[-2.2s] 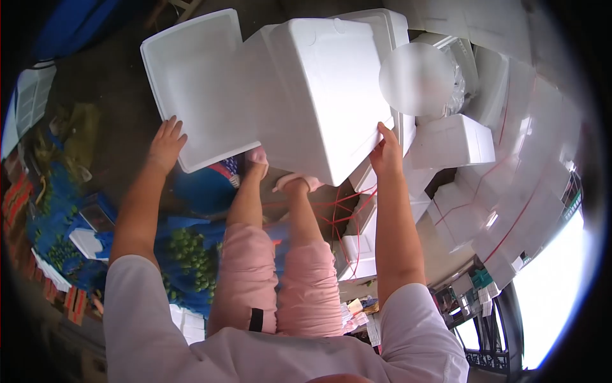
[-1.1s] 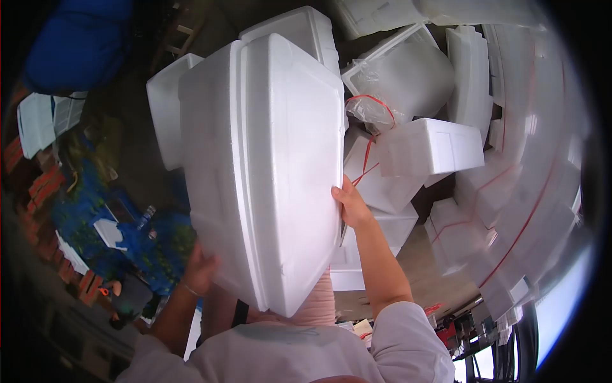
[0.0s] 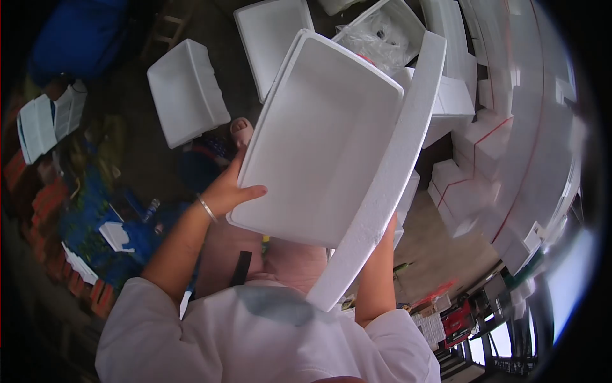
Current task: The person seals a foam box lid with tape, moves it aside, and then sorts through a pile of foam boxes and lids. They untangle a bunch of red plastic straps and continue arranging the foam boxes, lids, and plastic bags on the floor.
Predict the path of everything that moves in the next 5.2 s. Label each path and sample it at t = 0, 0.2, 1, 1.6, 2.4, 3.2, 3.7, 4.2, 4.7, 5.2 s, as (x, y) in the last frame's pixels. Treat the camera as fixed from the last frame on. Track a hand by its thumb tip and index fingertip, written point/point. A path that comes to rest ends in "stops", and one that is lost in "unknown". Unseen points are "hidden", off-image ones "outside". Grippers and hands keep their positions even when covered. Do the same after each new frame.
white foam box: (186, 94) (186, 94) (186, 94) (186, 94) (186, 94) (186, 94) (186, 94) (186, 94) (187, 88) (218, 70)
white foam box: (316, 142) (304, 145) (212, 54) (171, 124) (185, 135) (218, 102) (165, 174) (169, 201) (162, 201) (163, 139)
white foam lid: (390, 177) (455, 175) (430, 29) stops
clear plastic bag with ice bottle: hidden hidden hidden (375, 48) (292, 38) (289, 52) stops
clear plastic bag with ice bottle: hidden hidden hidden hidden outside (388, 36) (246, 22) (168, 97) (186, 95) (186, 95)
left hand: (259, 185)/(251, 146) (229, 172)/(226, 150) (196, 115)/(188, 105) (153, 179)/(148, 176) (173, 197)/(167, 194) (188, 167)/(179, 162) (172, 227)/(169, 228) (185, 249)/(185, 251) (181, 246)/(181, 247) (165, 203)/(160, 202)
right hand: (386, 195)/(378, 183) (437, 197)/(431, 187) (260, 87)/(279, 67) (364, 34)/(386, 36) (313, 15)/(300, 10) (391, 62)/(398, 60) (301, 51)/(292, 47) (186, 120)/(186, 109) (212, 84)/(218, 78) (252, 71)/(255, 67)

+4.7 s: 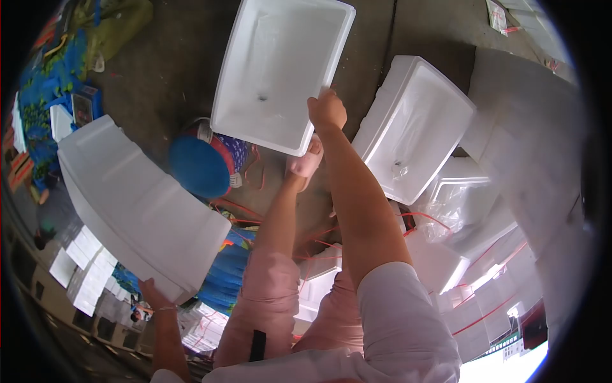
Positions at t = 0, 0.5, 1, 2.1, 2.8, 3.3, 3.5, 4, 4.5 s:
white foam box: (280, 72) (351, 104) hidden (373, 196) (373, 196) (373, 196) (373, 196) (373, 196) hidden
white foam box: (142, 211) (203, 160) (413, 151) (434, 142) (429, 148) (422, 157) stops
small white foam box: (440, 263) (440, 263) (440, 263) (440, 263) (440, 263) (440, 263) (425, 261) (405, 323) (337, 233)
clear plastic bag with ice bottle: hidden hidden hidden (476, 269) (413, 139) stops
left hand: (148, 279)/(142, 268) (163, 260)/(148, 240) (273, 87)/(290, 48) (392, 187)/(409, 179) (390, 188)/(406, 180) (387, 188)/(402, 176) (386, 189)/(402, 176) (426, 309)/(421, 269) (280, 247)/(275, 210)
right hand: (315, 101)/(326, 99) (373, 142)/(377, 136) (431, 202)/(425, 196) (500, 292)/(498, 290) (466, 204)/(472, 205) (473, 246)/(471, 240) (464, 259)/(463, 255) (410, 362)/(424, 356) (380, 336)/(388, 327)

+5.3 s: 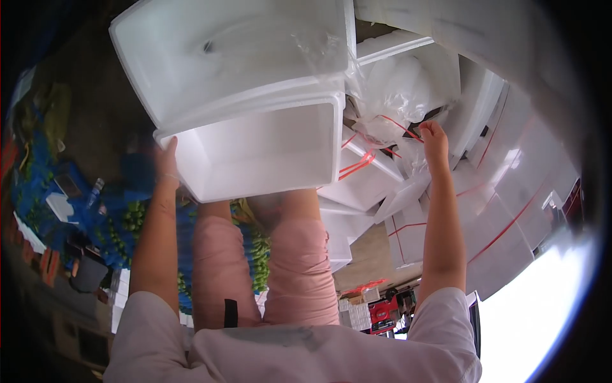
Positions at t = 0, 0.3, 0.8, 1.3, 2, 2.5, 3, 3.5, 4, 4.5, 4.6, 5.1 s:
small white foam box: (253, 146) (254, 146) (255, 145) (246, 145) (238, 145) (236, 133) (227, 120) (278, 137) (266, 144) stops
white foam box: (365, 177) (365, 177) (365, 177) (365, 177) (365, 177) (365, 177) (365, 177) (358, 181) (346, 176) stops
clear plastic bag with ice bottle: (406, 88) (404, 91) (418, 213) (257, 141) stops
clear plastic bag with ice bottle: hidden hidden (427, 106) (427, 106) (435, 114) (399, 243) (350, 200) (345, 181) stops
bunch of red plastic straps: (373, 148) (363, 148) (363, 148) (363, 148) (363, 148) (363, 148) (363, 148) (384, 164) (371, 207) (391, 299) (365, 368) (391, 368)
left hand: (174, 138)/(169, 132) (172, 135)/(169, 131) (172, 134)/(169, 132) (166, 130)/(164, 128) (163, 131)/(162, 133) (160, 128)/(155, 132) (167, 138)/(157, 132) (325, 178)/(333, 173) (361, 254)/(359, 251) (350, 357)/(333, 360) outside unknown
right hand: (419, 126)/(418, 124) (386, 111)/(394, 119) (434, 277)/(428, 271) (313, 167)/(313, 161) (451, 138)/(448, 138) (419, 278)/(409, 271) (375, 225)/(374, 224) (354, 203)/(358, 200) (342, 249)/(346, 241) (369, 319)/(361, 310) (333, 325)/(316, 313) (359, 371)/(365, 369)

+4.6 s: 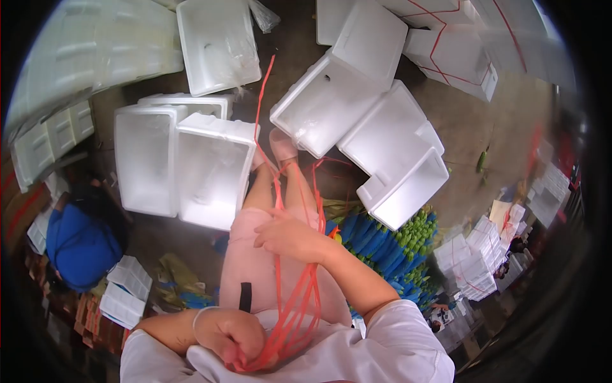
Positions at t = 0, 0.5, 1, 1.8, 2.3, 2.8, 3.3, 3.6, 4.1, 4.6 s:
white foam box: (320, 103) (320, 103) (320, 103) (320, 103) (320, 103) (320, 103) (320, 103) (327, 104) (348, 122) (246, 163)
clear plastic bag with ice bottle: (314, 110) (314, 110) (314, 110) (314, 110) (314, 110) (314, 110) (314, 110) (314, 110) (340, 137) (262, 172)
bunch of red plastic straps: (292, 297) (194, 264) (419, 215) (240, 322) (401, 222) (424, 244) (557, 151) hidden hidden hidden
left hand: (210, 340)/(221, 350) (64, 260)/(69, 251) (422, 254)/(422, 265) unknown
right hand: (274, 245)/(271, 242) (308, 307)/(309, 301) (439, 179)/(426, 174) (392, 247)/(395, 245) (393, 219)/(405, 176) (411, 239)/(402, 226) (509, 118)/(508, 110) (348, 128)/(360, 127) (374, 132)/(381, 129) (282, 179)/(287, 154)

